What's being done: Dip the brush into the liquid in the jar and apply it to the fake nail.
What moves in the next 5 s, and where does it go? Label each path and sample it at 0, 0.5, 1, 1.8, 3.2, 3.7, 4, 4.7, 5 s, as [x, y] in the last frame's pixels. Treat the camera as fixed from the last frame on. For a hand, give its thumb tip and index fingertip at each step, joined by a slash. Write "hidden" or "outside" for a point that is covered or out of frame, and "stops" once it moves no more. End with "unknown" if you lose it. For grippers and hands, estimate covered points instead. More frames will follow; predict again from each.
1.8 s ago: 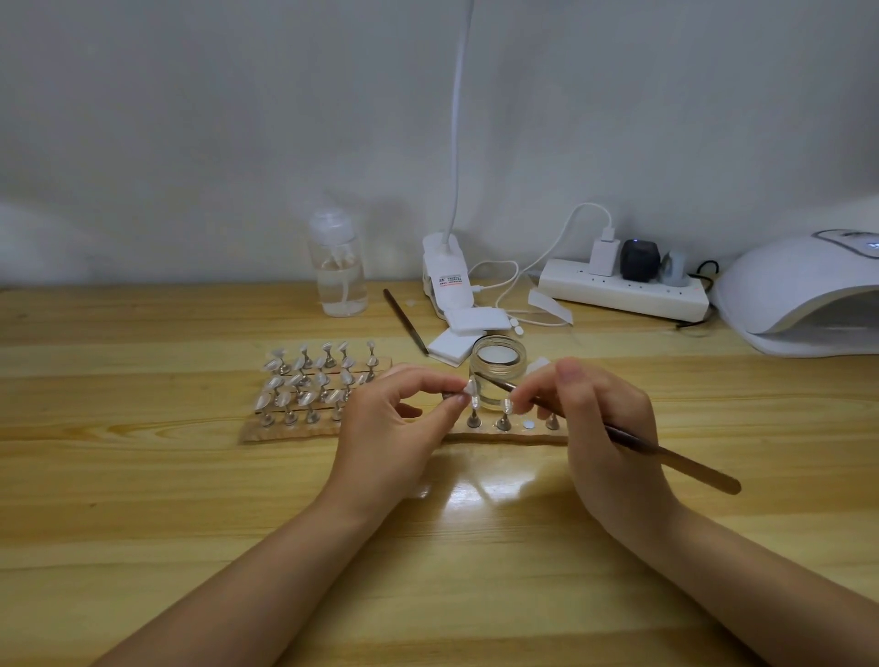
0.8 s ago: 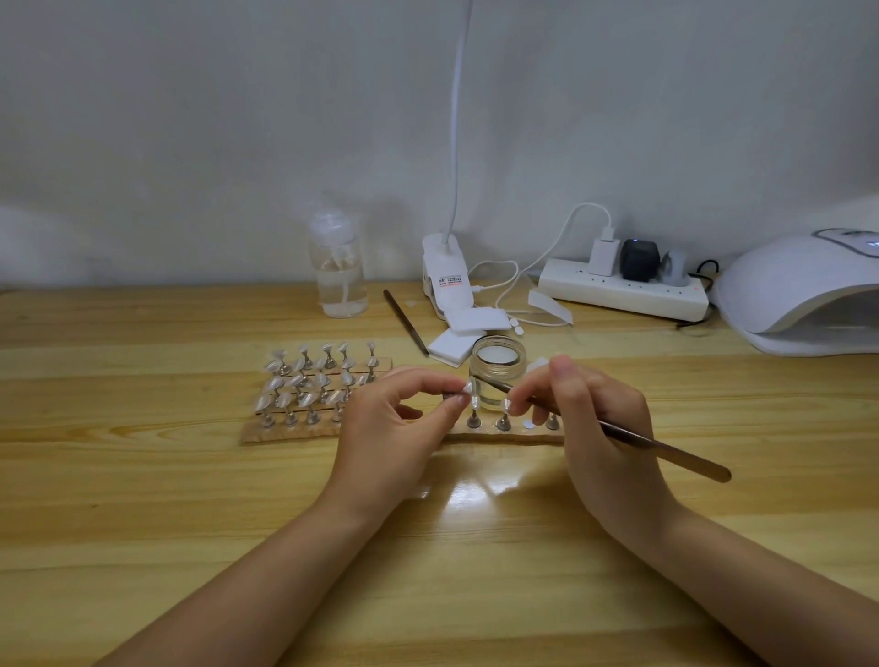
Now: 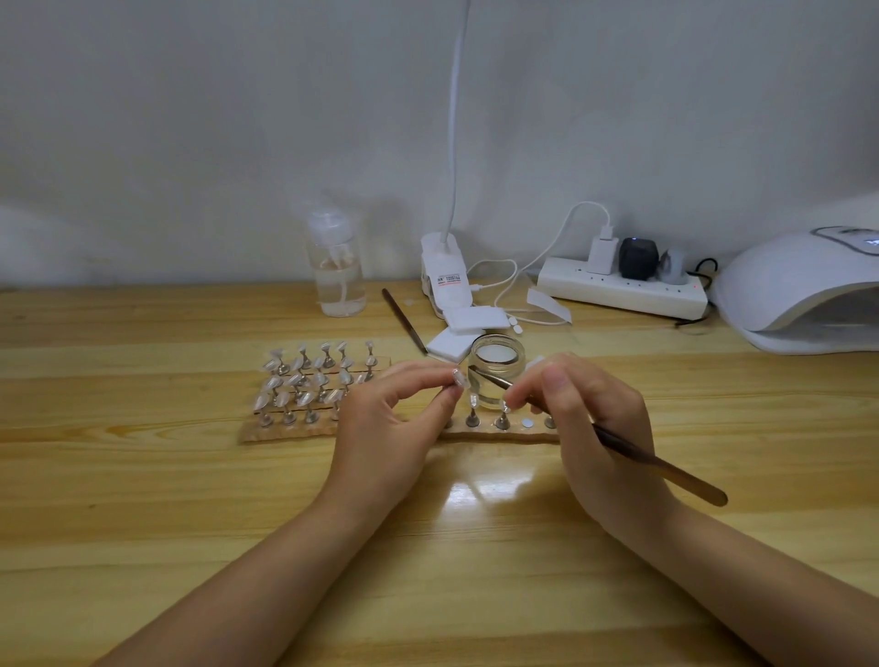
brown-handled nail brush: [599, 433] [613, 442] [622, 438] [633, 412] [596, 405] [641, 376] [685, 428] [636, 464] [624, 448]
fake nail on metal holder: [456, 380] [461, 384] [464, 385] [467, 386] [530, 410] [523, 412] stops
left hand: [460, 389]/[474, 375] [464, 390]/[479, 374] [463, 394]/[482, 375] [472, 396]/[489, 378] [494, 435]/[468, 341] [487, 426]/[468, 348] [473, 427]/[468, 361] [482, 428]/[472, 363] [480, 427]/[473, 364]
right hand: [548, 362]/[507, 401] [558, 366]/[512, 413] [569, 361]/[521, 412] [612, 340]/[528, 362] [517, 413]/[527, 374] [562, 325]/[548, 327] [610, 360]/[549, 373] [562, 392]/[531, 433] [563, 384]/[530, 417]

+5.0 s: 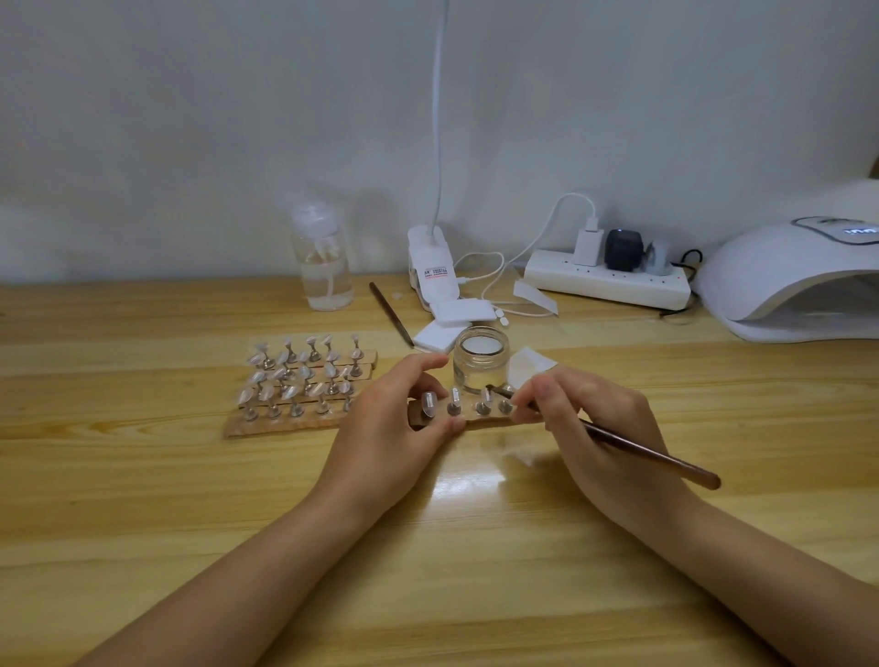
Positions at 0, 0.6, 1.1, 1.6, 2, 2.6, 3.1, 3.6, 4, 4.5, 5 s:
brown-handled nail brush: [603, 435] [629, 431] [657, 439] [618, 430] [621, 434] [595, 428] [622, 432] [610, 446] [587, 447] [700, 404] [612, 404]
left hand: [465, 417]/[456, 355] [467, 418]/[457, 358] [471, 415]/[465, 351] [473, 416]/[467, 353] [473, 418]/[468, 361] [476, 420]/[470, 366] [476, 418]/[465, 361] [483, 420]/[465, 404] [501, 418]/[467, 411] [481, 420]/[465, 382] [476, 424]/[464, 372]
right hand: [543, 373]/[512, 406] [561, 375]/[524, 419] [579, 367]/[538, 412] [548, 364]/[507, 399] [545, 370]/[506, 416] [516, 362]/[496, 406] [546, 365]/[512, 414] [536, 378]/[493, 421] [515, 379]/[479, 408] [664, 320]/[583, 351] [532, 403]/[543, 373]

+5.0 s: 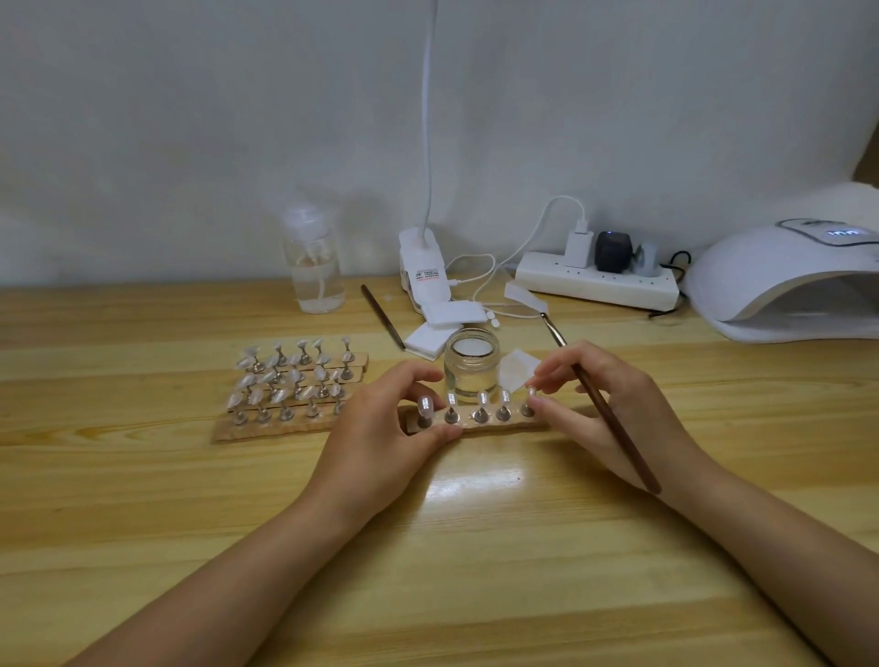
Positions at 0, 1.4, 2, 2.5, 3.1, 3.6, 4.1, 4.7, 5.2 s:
brown-handled nail brush: [600, 404] [569, 429] [536, 289] [532, 274] [584, 270] [618, 304] [589, 405] [583, 407] [602, 411]
fake nail on metal holder: [529, 403] [484, 406] [445, 373] [442, 370] [442, 371] [444, 370] [448, 376] stops
left hand: [466, 426]/[454, 374] [485, 415]/[493, 397] [455, 386]/[461, 367] stops
right hand: [522, 405]/[532, 375] [499, 399]/[491, 368] [476, 274]/[508, 309] [479, 251]/[506, 294] [545, 236]/[558, 279] [572, 256]/[544, 284] [538, 334]/[494, 363] [539, 336]/[491, 373] [556, 336]/[501, 384]

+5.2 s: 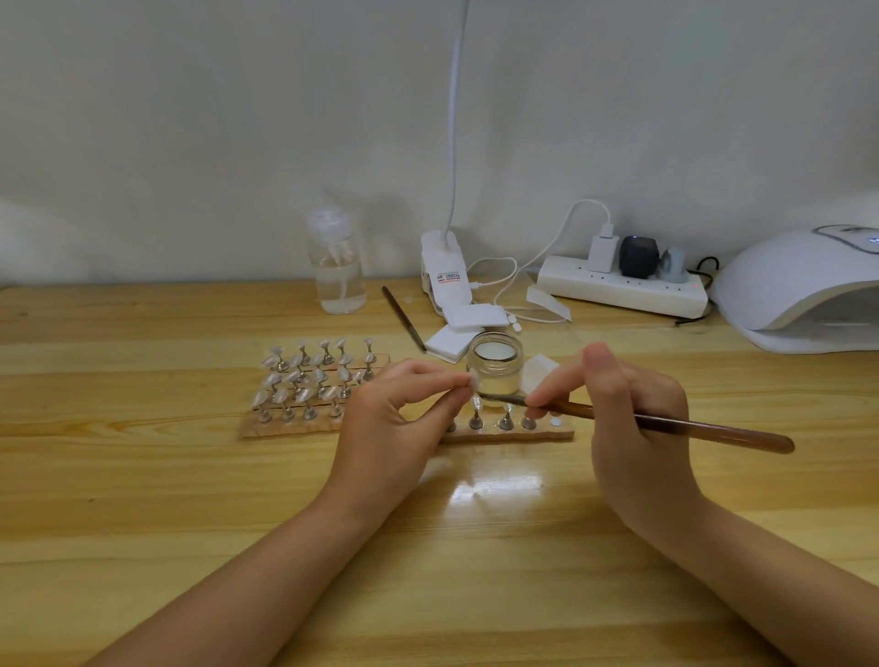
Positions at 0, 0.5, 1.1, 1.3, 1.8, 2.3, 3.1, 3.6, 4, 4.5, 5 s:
brown-handled nail brush: [636, 421] [604, 408] [648, 403] [638, 410] [632, 426] [611, 414] [611, 414] [632, 415] [625, 411] [668, 397] [564, 408]
fake nail on metal holder: [471, 382] [468, 379] [468, 380] [465, 383] [467, 384] [467, 385] [467, 384] [469, 381] [469, 380] [467, 379] [490, 395]
left hand: [477, 391]/[489, 369] [469, 392]/[484, 374] [471, 390]/[484, 373] [472, 392]/[478, 382] [467, 390]/[479, 375] [468, 392]/[481, 378] [470, 392]/[480, 373] [471, 394]/[478, 373] [470, 391]/[477, 372] [476, 391]/[479, 378] [496, 409]/[506, 382]
right hand: [588, 343]/[530, 390] [564, 335]/[512, 375] [602, 332]/[541, 387] [598, 335]/[533, 374] [577, 344]/[520, 388] [567, 341]/[512, 380] [566, 341]/[513, 386] [588, 341]/[524, 389] [587, 343]/[521, 382] [682, 312]/[552, 361] [480, 412]/[493, 365]

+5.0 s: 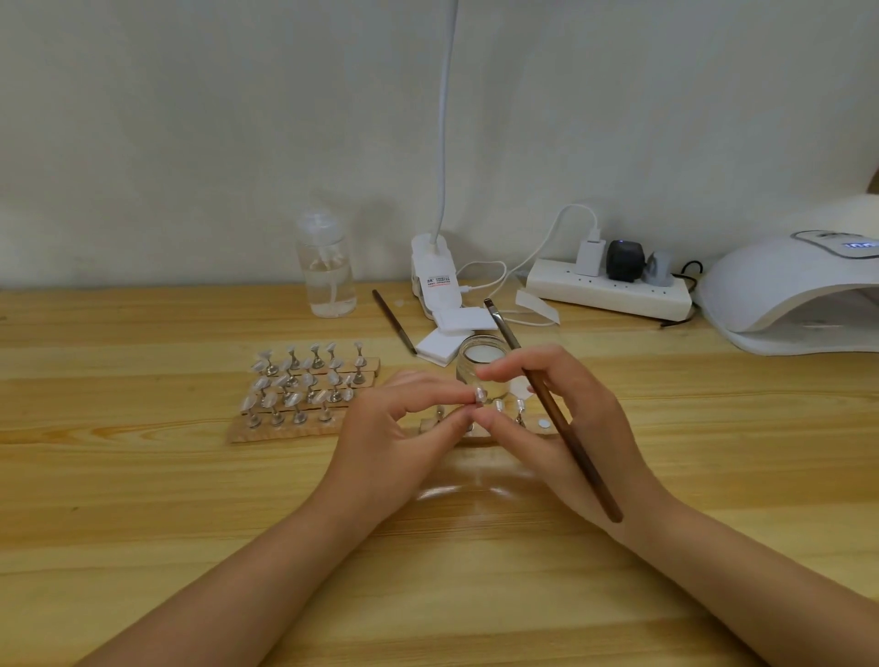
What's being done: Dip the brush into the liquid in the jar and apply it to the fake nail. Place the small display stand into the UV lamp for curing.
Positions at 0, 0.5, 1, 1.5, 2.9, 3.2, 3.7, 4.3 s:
brown-handled nail brush: [552, 410] [630, 375] [613, 410] [621, 406] [538, 427] stops
small wooden nail display stand: [492, 432] [492, 432] [492, 430] [488, 422] [638, 337] [836, 341] [854, 355] outside
fake nail on metal holder: [521, 414] [521, 414] [521, 416] [520, 408] [679, 308] outside outside outside
fake nail on metal holder: [479, 397] [552, 367] [546, 412] [542, 403] [695, 296] outside outside outside
left hand: [485, 411]/[495, 385] [492, 427]/[477, 353] [477, 433]/[471, 371] [474, 427]/[475, 382] [629, 337]/[612, 295] [816, 344]/[797, 298] [821, 349]/[830, 292] [773, 327]/[790, 288]
right hand: [470, 415]/[482, 368] [545, 368]/[559, 332] [540, 413]/[548, 382] [564, 395]/[554, 366] [695, 336]/[674, 331] outside outside outside

